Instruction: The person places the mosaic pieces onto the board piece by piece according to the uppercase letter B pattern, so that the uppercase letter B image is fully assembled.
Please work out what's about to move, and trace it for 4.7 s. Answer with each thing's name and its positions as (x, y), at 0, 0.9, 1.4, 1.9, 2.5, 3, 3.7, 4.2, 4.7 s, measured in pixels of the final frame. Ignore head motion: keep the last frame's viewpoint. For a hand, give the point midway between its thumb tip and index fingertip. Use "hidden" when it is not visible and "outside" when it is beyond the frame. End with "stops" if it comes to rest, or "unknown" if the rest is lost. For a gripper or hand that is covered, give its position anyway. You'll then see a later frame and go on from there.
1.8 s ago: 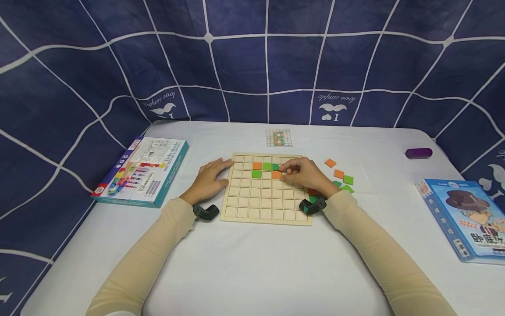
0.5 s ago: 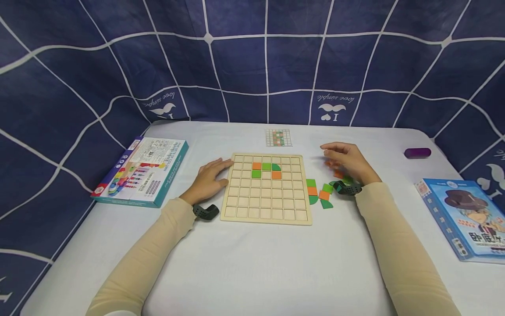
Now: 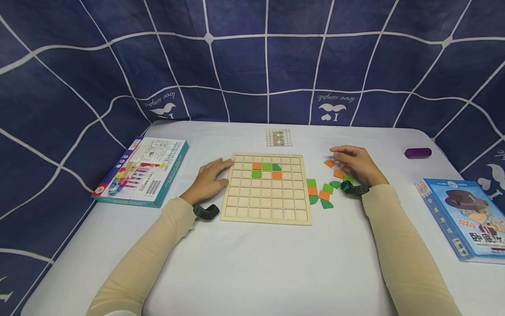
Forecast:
orange square tile: (330, 163) (327, 162) (327, 162) (324, 159) (310, 154) (295, 155) (278, 160) (265, 163) (257, 169)
right hand: (332, 153) (329, 163) (330, 163) (327, 160) (312, 155) (296, 157) (280, 161) (265, 165) (258, 172)

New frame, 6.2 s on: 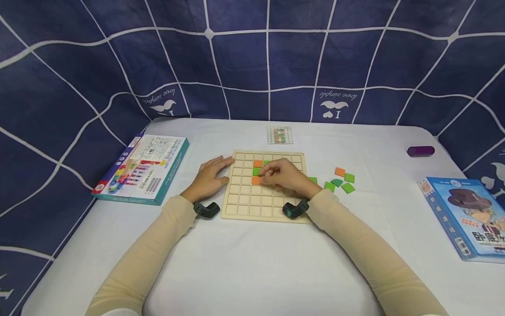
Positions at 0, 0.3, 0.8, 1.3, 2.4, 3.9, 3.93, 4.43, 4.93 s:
light green square tile: (313, 180) (313, 180) (313, 180) (313, 180) (313, 178) (304, 170) (302, 170) (284, 172) (270, 170)
right hand: (257, 179) (266, 172) (296, 168) (311, 172) (315, 176) (305, 173) (304, 173) (285, 174) (272, 173)

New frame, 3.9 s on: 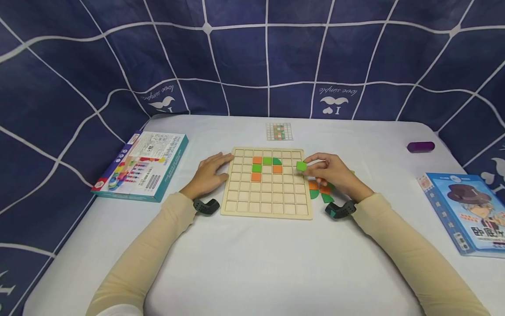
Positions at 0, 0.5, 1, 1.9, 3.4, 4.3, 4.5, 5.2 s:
light green square tile: (301, 166) (283, 168) (269, 167) (267, 177) stops
right hand: (303, 169) (285, 170) (271, 169) (268, 178) (275, 171) (312, 179) (312, 182) (313, 196)

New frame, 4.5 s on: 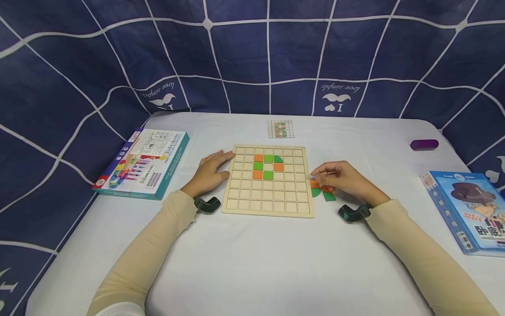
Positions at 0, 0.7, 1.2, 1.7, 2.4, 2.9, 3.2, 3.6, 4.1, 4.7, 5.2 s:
dark green quarter-circle tile: (316, 191) (315, 191) (315, 182) (318, 171) (314, 169) (304, 169) (294, 168) (282, 173) (279, 175) stops
right hand: (314, 180) (315, 194) (315, 184) (319, 172) (317, 167) (304, 169) (294, 168) (282, 171) (277, 174) stops

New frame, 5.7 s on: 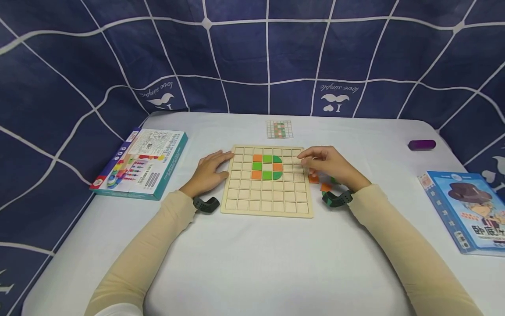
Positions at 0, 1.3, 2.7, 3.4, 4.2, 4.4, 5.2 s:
light green square tile: hidden (336, 180) (331, 171) (314, 167) (279, 163) (270, 164) (259, 177)
right hand: (299, 161) (335, 175) (335, 174) (318, 169) (280, 166) (271, 167) (260, 180)

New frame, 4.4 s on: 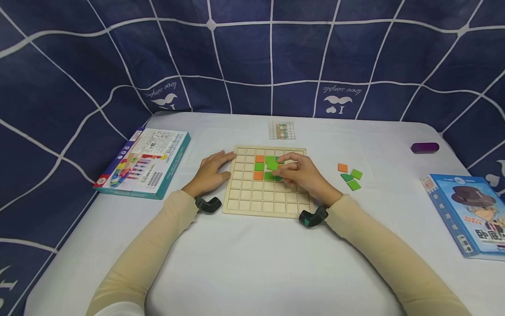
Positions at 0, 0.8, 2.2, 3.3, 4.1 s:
light green square tile: (272, 165) (261, 178) (258, 185) stops
right hand: (273, 168) (262, 181) (266, 178) (321, 172) (319, 182)

